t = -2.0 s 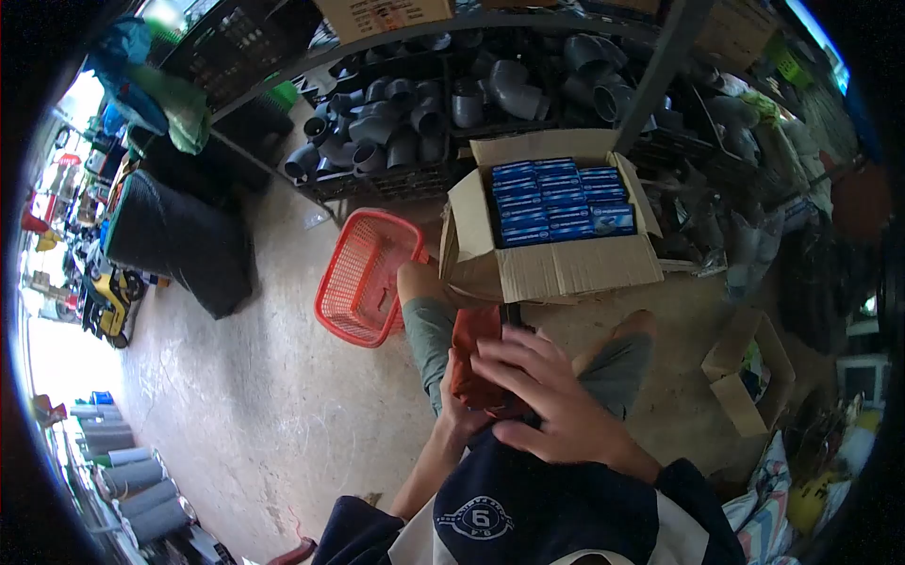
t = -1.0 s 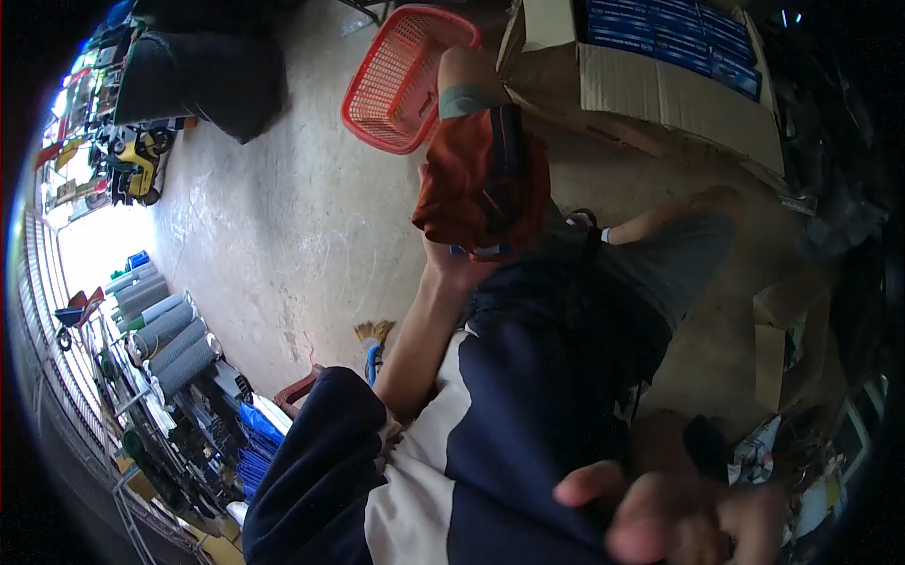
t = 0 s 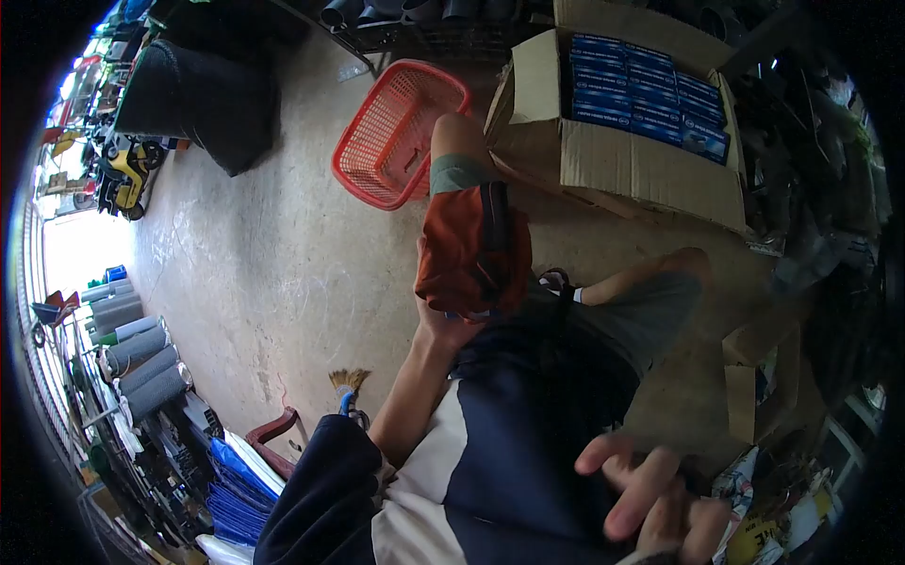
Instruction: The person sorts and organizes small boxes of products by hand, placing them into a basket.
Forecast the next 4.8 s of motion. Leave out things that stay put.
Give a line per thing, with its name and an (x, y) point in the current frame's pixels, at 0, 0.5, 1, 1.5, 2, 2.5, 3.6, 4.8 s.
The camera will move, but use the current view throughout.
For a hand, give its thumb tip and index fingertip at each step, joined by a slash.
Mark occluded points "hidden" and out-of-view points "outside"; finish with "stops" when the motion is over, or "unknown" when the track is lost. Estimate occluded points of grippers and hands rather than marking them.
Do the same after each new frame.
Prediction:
orange-red cloth: (474, 251) (520, 262) (532, 223) (592, 312) (555, 261) (577, 258) (662, 267) (543, 286)
small blue product box: (460, 315) (477, 281) (500, 236) (526, 248) (542, 298) (515, 285) (578, 253) (486, 211)
left hand: (429, 237)/(490, 231) (485, 234)/(520, 203) (491, 222)/(513, 189) (504, 224)/(515, 185) (557, 330)/(494, 192) (523, 317)/(484, 214) (543, 257)/(535, 214) (474, 212)/(504, 206)
right hand: outside (491, 299)/(528, 194) (530, 259)/(553, 186) (632, 312)/(600, 263) (564, 283)/(541, 228) (601, 249)/(557, 221) (659, 274)/(662, 201) (555, 293)/(545, 234)

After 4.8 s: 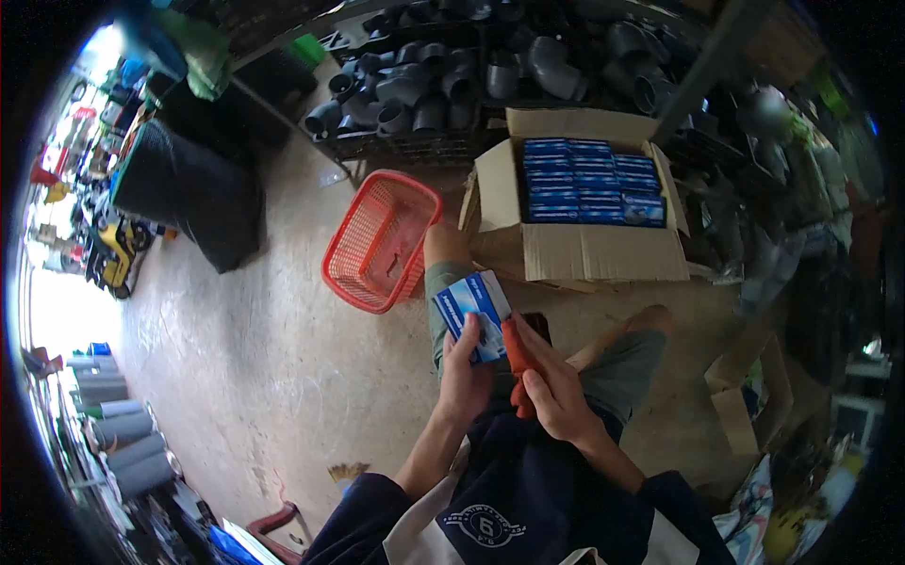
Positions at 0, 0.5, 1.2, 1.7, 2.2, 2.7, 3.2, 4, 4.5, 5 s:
orange-red cloth: (520, 362) (597, 368) (588, 377) (578, 370) (588, 372) (590, 368) stops
small blue product box: (474, 315) (393, 295) (429, 344) (433, 344) (430, 337) stops
red plastic basket: (380, 240) (380, 240) (381, 302) stops
left hand: (464, 316)/(485, 308) (397, 294)/(389, 290) (429, 343)/(425, 341) (428, 350)/(427, 336) (437, 340)/(432, 329) (443, 388)/(448, 385) (562, 486)/(554, 469) (645, 463)/(658, 467) (627, 465)/(641, 468) (657, 433)/(682, 435)
right hand: (530, 365)/(517, 325) (624, 340)/(599, 336) (597, 347)/(583, 357) (588, 339)/(570, 350) (595, 338)/(580, 348) (601, 338)/(580, 345) (614, 349)/(593, 349) stops

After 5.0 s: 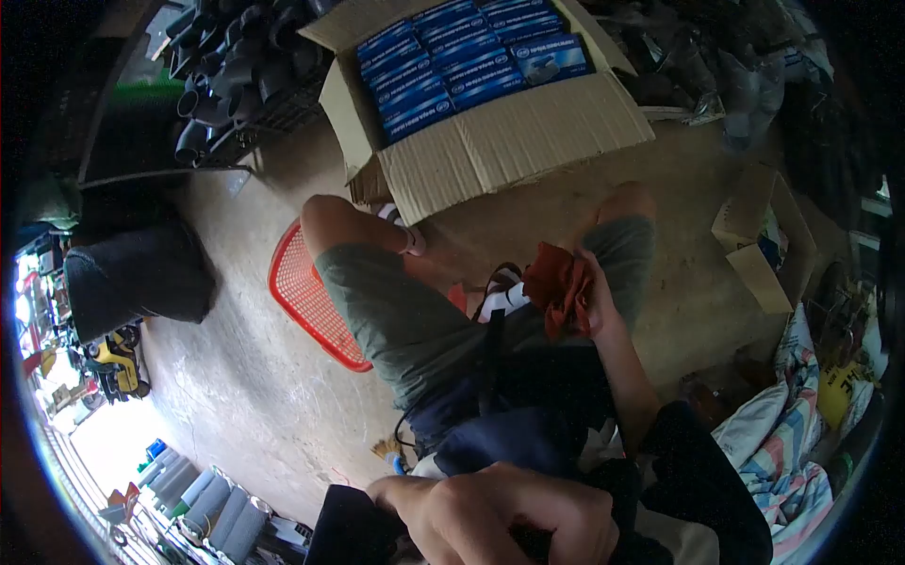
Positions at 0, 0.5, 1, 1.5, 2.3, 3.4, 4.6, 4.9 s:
orange-red cloth: (559, 287) (564, 286) (573, 287) (595, 279) (323, 308) (413, 309) (434, 285) (422, 287)
small blue product box: (549, 59) (549, 59) (558, 55) (470, 70) (342, 262) (372, 286) (428, 321) (400, 339)
left hand: outside (634, 481)/(688, 444) (548, 70)/(534, 36) (438, 81)/(446, 64) (322, 276)/(345, 251) (333, 290)/(359, 257) (397, 335)/(393, 294) (372, 332)/(364, 267)
right hand: (582, 247)/(550, 254) (591, 247)/(554, 254) (600, 252)/(566, 256) (629, 255)/(594, 249) (344, 349)/(310, 302) (432, 323)/(413, 262) (455, 319)/(424, 231) (447, 337)/(413, 230)

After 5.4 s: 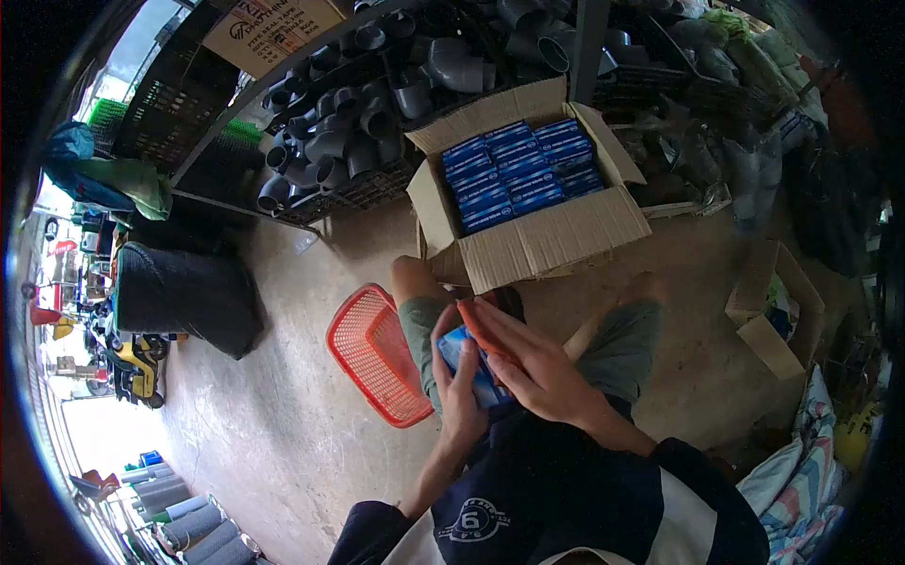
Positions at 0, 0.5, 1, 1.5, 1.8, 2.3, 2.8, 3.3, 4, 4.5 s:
orange-red cloth: (481, 329) (482, 313) (493, 369) (495, 354) (477, 341) (477, 311) (540, 331) (483, 347) (468, 337) (443, 366)
small blue product box: (472, 367) (442, 316) (436, 303) (448, 337) (432, 337) (467, 359) (492, 330) (444, 321) (429, 320) (415, 361)
left hand: (463, 339)/(455, 312) (441, 323)/(431, 311) (431, 318)/(422, 303) (411, 339)/(444, 299) (424, 348)/(444, 314) (460, 348)/(444, 313) (459, 323)/(448, 292) (415, 353)/(441, 317) (400, 341)/(433, 309) (357, 372)/(389, 331)
right hand: (492, 360)/(479, 306) (479, 356)/(483, 295) (507, 380)/(499, 336) (498, 414)/(477, 361) (475, 384)/(459, 327) (496, 342)/(483, 294) (554, 313)/(521, 287) (482, 396)/(477, 328) (450, 393)/(425, 350) (439, 350)/(432, 334)

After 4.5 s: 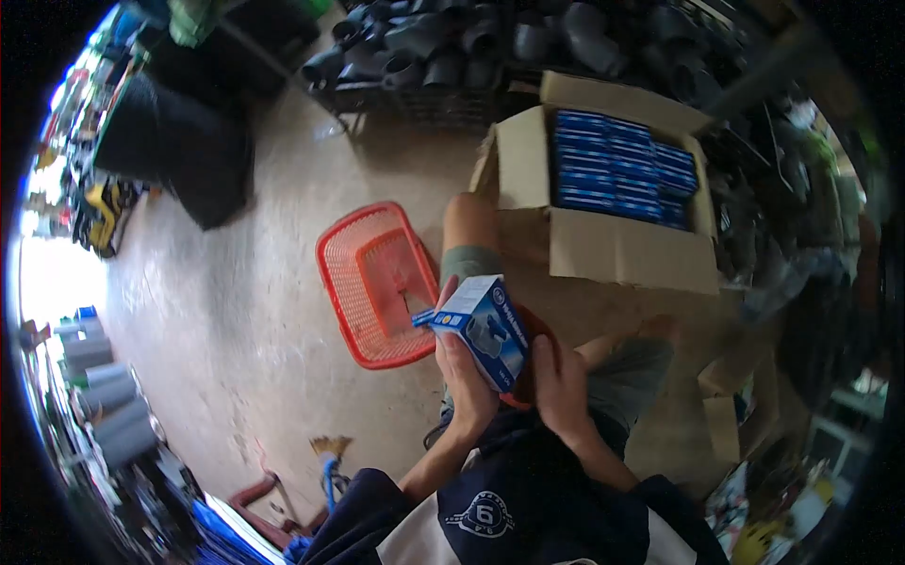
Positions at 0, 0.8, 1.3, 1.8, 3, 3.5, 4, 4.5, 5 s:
orange-red cloth: (529, 353) (585, 369) (580, 369) (584, 366) (590, 337) (594, 335) (592, 334) (592, 334) (581, 326)
small blue product box: (481, 331) (391, 328) (396, 323) (395, 322) (439, 345) hidden hidden hidden hidden
left hand: (427, 331)/(466, 284) (385, 312)/(380, 321) (398, 330)/(393, 315) (401, 328)/(401, 316) (551, 556)/(547, 553) (682, 553)/(666, 549) outside (678, 562)/(692, 549) (698, 252)/(700, 225)
right hand: (539, 336)/(522, 309) (600, 337)/(601, 344) (587, 335)/(592, 350) (591, 335)/(598, 349) (605, 320)/(589, 317) (613, 325)/(597, 316) (612, 319)/(596, 313) (611, 319)/(593, 315) (601, 314)/(586, 311)

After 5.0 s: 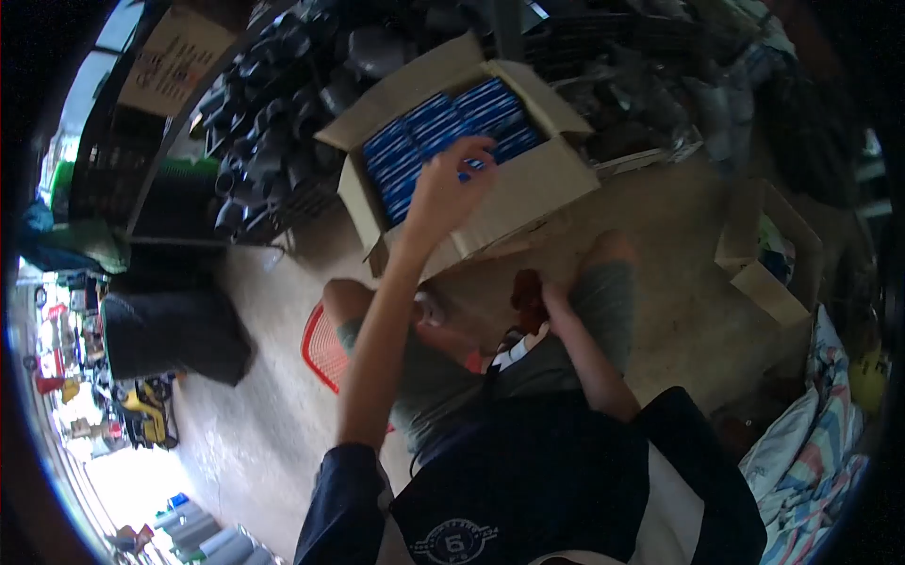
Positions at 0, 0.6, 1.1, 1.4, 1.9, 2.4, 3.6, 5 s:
orange-red cloth: (529, 299) (530, 298) (527, 299) (523, 300) (528, 303) (487, 337) (349, 378) (363, 346)
small blue product box: (488, 103) (494, 103) (488, 94) (415, 154) (403, 176) (358, 340) (319, 359) (310, 399)
left hand: (497, 173)/(488, 145) (500, 134)/(487, 94) (492, 122)/(475, 67) (425, 181)/(392, 126) (417, 203)/(400, 167) (339, 346)/(358, 315) (314, 352)/(316, 340) (306, 409)/(306, 334)
right hand: (540, 277)/(527, 283) (542, 269)/(524, 280) (543, 269)/(535, 272) (528, 270)/(525, 278) (533, 274)/(530, 285) (494, 326)/(482, 312) (368, 412)/(344, 355) (366, 332)/(356, 314)

